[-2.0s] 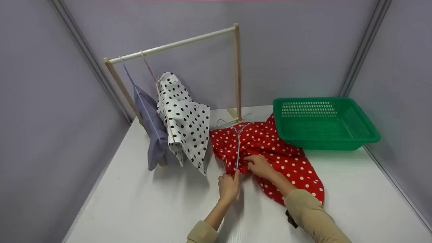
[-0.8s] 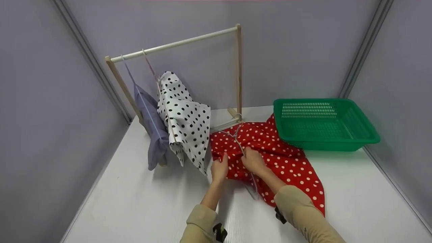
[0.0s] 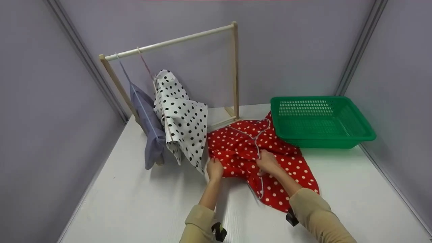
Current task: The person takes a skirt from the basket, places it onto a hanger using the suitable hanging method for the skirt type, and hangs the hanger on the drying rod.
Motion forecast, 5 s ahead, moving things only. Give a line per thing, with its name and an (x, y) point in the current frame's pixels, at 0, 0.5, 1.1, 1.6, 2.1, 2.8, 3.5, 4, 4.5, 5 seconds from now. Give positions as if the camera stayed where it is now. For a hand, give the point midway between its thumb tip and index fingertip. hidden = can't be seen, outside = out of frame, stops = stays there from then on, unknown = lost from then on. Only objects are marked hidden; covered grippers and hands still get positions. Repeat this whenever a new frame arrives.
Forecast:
red polka-dot skirt: (265, 155) (262, 157) (261, 164) (262, 162) (260, 163) (262, 167) stops
light purple hanger: (258, 150) (262, 150) (256, 150) (253, 149) (248, 153) (251, 157) (260, 155) (264, 155) (261, 155) (256, 156)
left hand: (216, 158) (213, 160) (218, 165) (217, 165) (218, 165) (217, 164) (214, 165) (214, 170) (215, 172) (215, 176)
right hand: (257, 159) (262, 159) (252, 153) (250, 142) (241, 142) (245, 146) (256, 144) (261, 144) (255, 143) (248, 144)

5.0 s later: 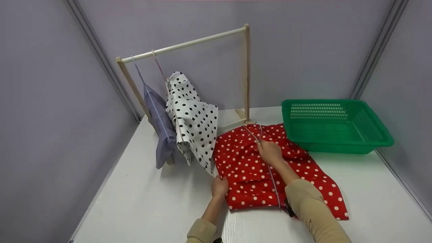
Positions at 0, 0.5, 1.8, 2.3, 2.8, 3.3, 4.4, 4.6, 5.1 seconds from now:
light purple hanger: (267, 159) (268, 159) (268, 159) (263, 162) (259, 162) (254, 160) stops
left hand: (224, 178) (233, 173) (268, 163) (264, 166) (261, 167) (257, 167) stops
right hand: (258, 147) (260, 144) (263, 144) (292, 181) (292, 180) (288, 174) (278, 144) (272, 155) (274, 158)

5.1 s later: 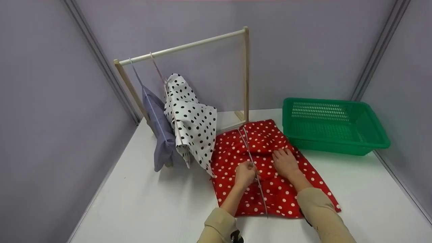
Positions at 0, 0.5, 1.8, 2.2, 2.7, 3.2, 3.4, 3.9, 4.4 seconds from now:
light purple hanger: (252, 161) (253, 160) (257, 161) (260, 161) (259, 161) (269, 162) (272, 162) (275, 161) (269, 160)
left hand: (256, 168) (256, 168) (260, 167) (262, 167) (257, 174) (244, 187) (241, 189) (246, 186) (270, 176)
right hand: (273, 158) (276, 159) (273, 179) (271, 173) (253, 146) (263, 154) (268, 154) (270, 152) (265, 151)

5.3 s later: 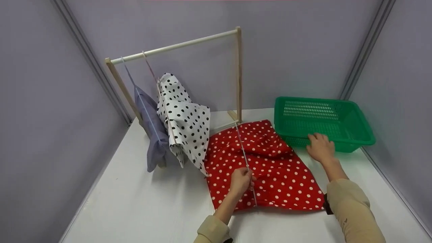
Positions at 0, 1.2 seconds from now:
red polka-dot skirt: (260, 167) (241, 149)
light purple hanger: (244, 155) (230, 128)
left hand: (252, 173) (237, 143)

